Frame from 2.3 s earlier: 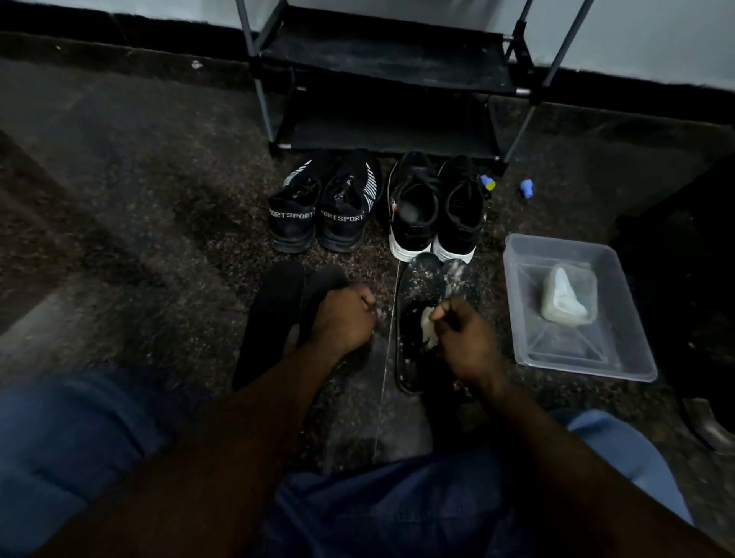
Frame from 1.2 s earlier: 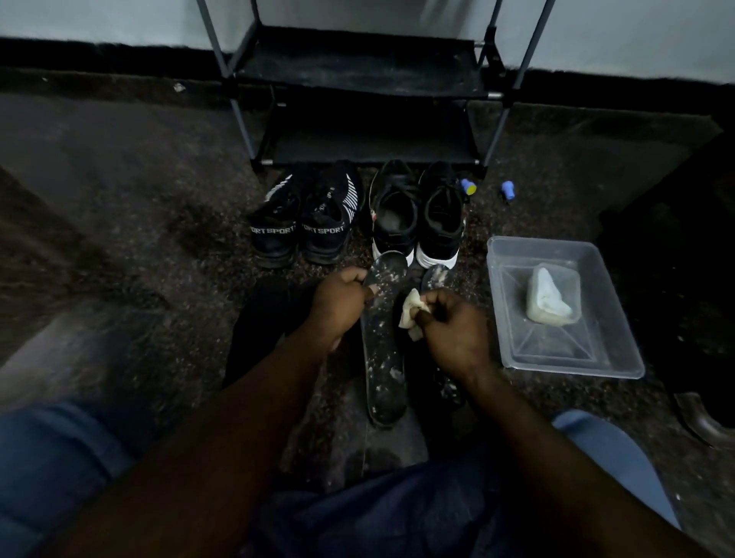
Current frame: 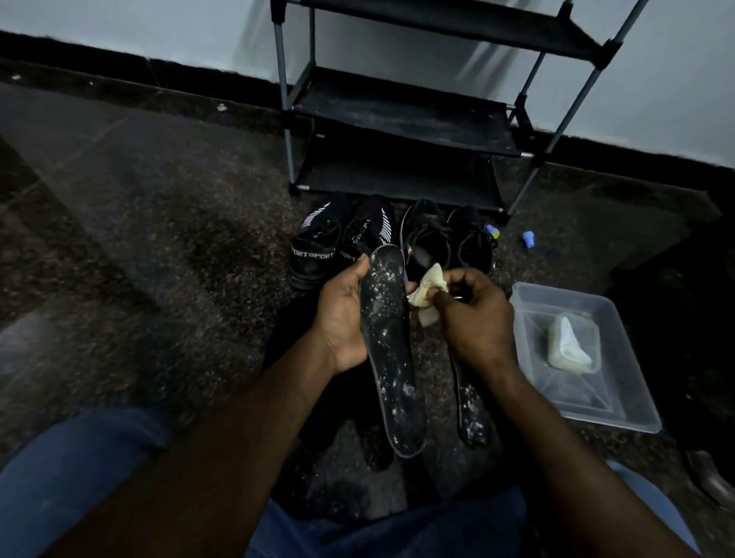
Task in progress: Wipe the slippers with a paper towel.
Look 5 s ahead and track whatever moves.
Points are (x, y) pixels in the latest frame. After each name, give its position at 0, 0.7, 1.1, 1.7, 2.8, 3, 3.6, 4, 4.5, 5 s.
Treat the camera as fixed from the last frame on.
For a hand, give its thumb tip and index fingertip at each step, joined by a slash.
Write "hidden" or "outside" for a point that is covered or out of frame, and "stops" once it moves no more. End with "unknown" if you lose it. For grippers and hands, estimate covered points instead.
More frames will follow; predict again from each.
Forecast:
crumpled paper towel: (428, 290) (392, 288) (383, 271) (395, 262) (392, 253) (379, 282) (390, 280) (379, 287) (388, 288) (378, 268)
left hand: (369, 258)/(412, 284) (369, 269)/(402, 289) (372, 265)/(411, 275) (377, 266)/(415, 277) (365, 252)/(407, 266) (354, 243)/(402, 268) (373, 253)/(409, 278) (367, 254)/(409, 279) (365, 250)/(413, 276) (361, 246)/(405, 269)
right hand: (436, 289)/(434, 285) (394, 293)/(402, 279) (390, 269)/(386, 264) (400, 264)/(400, 264) (400, 260)/(402, 257) (390, 287)/(387, 286) (401, 289)/(399, 285) (388, 299)/(385, 299) (393, 302)/(392, 298) (383, 288)/(375, 278)

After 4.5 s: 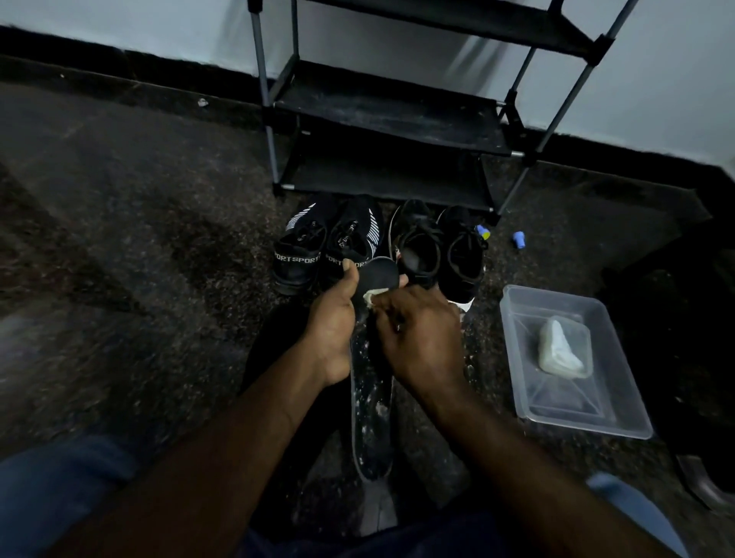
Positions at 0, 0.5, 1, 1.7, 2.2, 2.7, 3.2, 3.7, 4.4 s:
crumpled paper towel: (373, 297) (363, 276) (380, 259) (361, 273) (362, 276) (357, 269) (353, 279) (357, 275) (369, 268)
left hand: (349, 257)/(401, 283) (344, 254)/(392, 276) (353, 256)/(394, 272) (346, 254)/(391, 278) (347, 256)/(388, 277) (342, 254)/(385, 276) (336, 253)/(388, 272) (339, 255)/(386, 276) (343, 256)/(393, 274)
right hand: (379, 313)/(378, 308) (368, 297)/(360, 288) (389, 268)/(384, 260) (364, 295)/(356, 286) (371, 290)/(363, 279) (363, 285)/(356, 277) (360, 301)/(349, 287) (359, 297)/(345, 284) (379, 279)/(373, 266)

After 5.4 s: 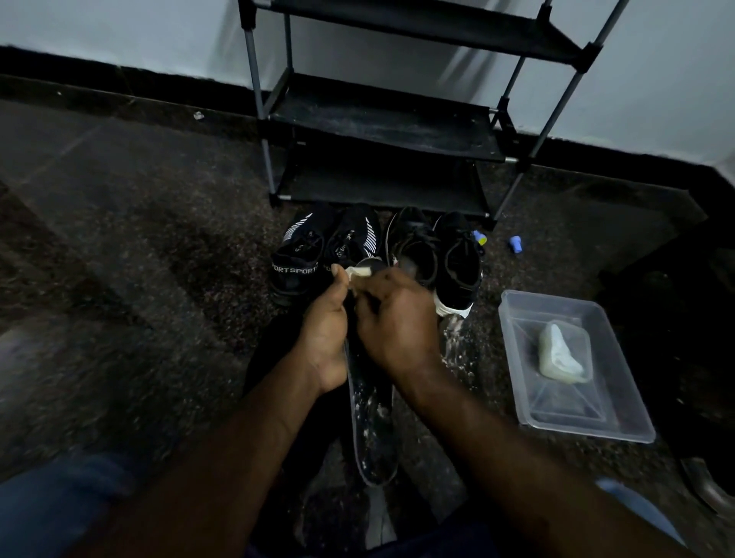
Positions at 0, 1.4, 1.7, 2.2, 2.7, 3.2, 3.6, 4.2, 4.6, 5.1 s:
dirty black flat slipper: (367, 373) (348, 348) (355, 338) (363, 329) (365, 331) (365, 330) (374, 316) (377, 319) (378, 323) (384, 331)
crumpled paper towel: (358, 274) (330, 276) (340, 259) (350, 271) (355, 272) (361, 282) (386, 275) (382, 260) (382, 262) (407, 250)
left hand: (338, 264)/(384, 280) (308, 255)/(363, 265) (310, 254)/(363, 262) (324, 247)/(376, 259) (327, 250)/(380, 267) (325, 252)/(378, 266) (345, 261)/(398, 275) (354, 257)/(399, 274) (361, 260)/(402, 276) (385, 269)/(410, 259)
right hand: (361, 291)/(351, 277) (342, 290)/(333, 281) (350, 267)/(345, 258) (361, 277)/(355, 267) (366, 280)/(361, 271) (371, 288)/(367, 284) (391, 272)/(389, 272) (389, 266)/(385, 250) (392, 268)/(388, 260) (414, 249)/(413, 239)

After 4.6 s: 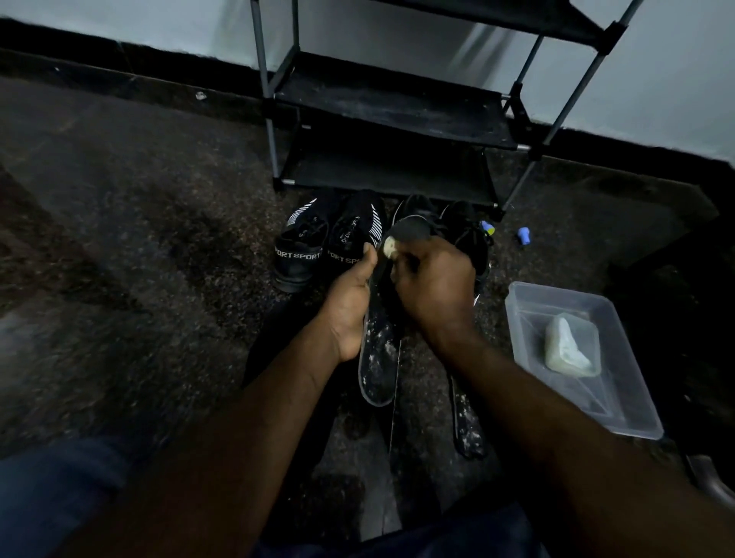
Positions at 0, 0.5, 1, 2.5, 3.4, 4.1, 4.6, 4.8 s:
dirty black flat slipper: (385, 311) (391, 319) (388, 324) (385, 321) (384, 314) (376, 307) stops
crumpled paper towel: (390, 247) (417, 236) (396, 241) (400, 266) (415, 241) (383, 274) (365, 269) (385, 247)
left hand: (369, 245)/(410, 263) (394, 255)/(420, 246) (391, 256)/(430, 273) (385, 257)/(421, 275) (371, 242)/(419, 266) (358, 238)/(404, 257) (352, 234)/(394, 257) (350, 236)/(395, 252)
right hand: (401, 254)/(396, 246) (425, 234)/(423, 224) (404, 249)/(403, 237) (405, 264)/(410, 261) (427, 247)/(426, 243) (399, 285)/(399, 280) (378, 280)/(375, 275) (397, 257)/(396, 251)

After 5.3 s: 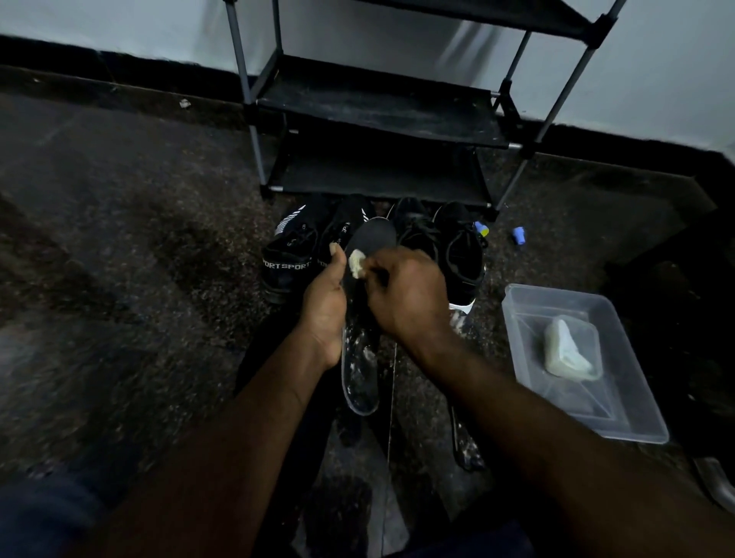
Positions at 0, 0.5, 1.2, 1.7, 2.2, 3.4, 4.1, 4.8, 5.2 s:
dirty black flat slipper: (361, 314) (355, 322) (363, 318) (364, 316) (363, 313) (367, 306) (379, 303) (381, 302) (374, 325)
crumpled paper towel: (357, 263) (347, 277) (363, 268) (371, 268) (376, 271) (361, 281) (397, 260) (416, 256) (400, 271)
left hand: (336, 245)/(383, 262) (326, 243)/(382, 268) (334, 242)/(383, 267) (335, 240)/(379, 266) (334, 243)/(377, 263) (343, 252)/(392, 278) (355, 255)/(398, 274) (360, 258)/(406, 282) (357, 252)/(406, 272)
right hand: (372, 276)/(366, 273) (359, 293)/(352, 288) (374, 281)/(373, 279) (381, 277)/(381, 273) (383, 276)/(383, 270) (375, 297)/(364, 284) (408, 270)/(405, 270) (424, 258)/(421, 255) (411, 275)/(406, 271)

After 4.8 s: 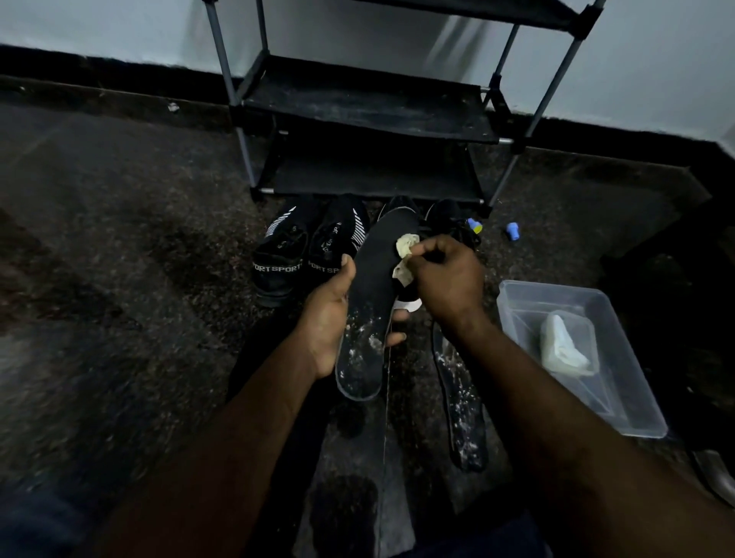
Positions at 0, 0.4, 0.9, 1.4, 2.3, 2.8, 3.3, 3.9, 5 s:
dirty black flat slipper: (371, 303) (364, 326) (362, 331) (363, 338) (361, 333) (360, 333) (358, 332) (353, 335) (362, 333)
crumpled paper towel: (405, 255) (390, 271) (361, 255) (361, 252) (347, 253) (356, 245) (345, 251) (336, 264) (358, 250)
left hand: (348, 259)/(396, 282) (345, 253)/(396, 271) (342, 254)/(389, 267) (351, 262)/(384, 271) (337, 257)/(373, 264) (338, 253)/(378, 261) (338, 253)/(378, 262) (337, 254)/(371, 263) (342, 256)/(382, 264)
right hand: (414, 257)/(411, 254) (401, 274)/(396, 270) (369, 266)/(364, 255) (371, 257)/(365, 251) (358, 258)/(352, 253) (367, 252)/(361, 248) (354, 256)/(350, 252) (344, 271)/(345, 267) (361, 254)/(364, 248)

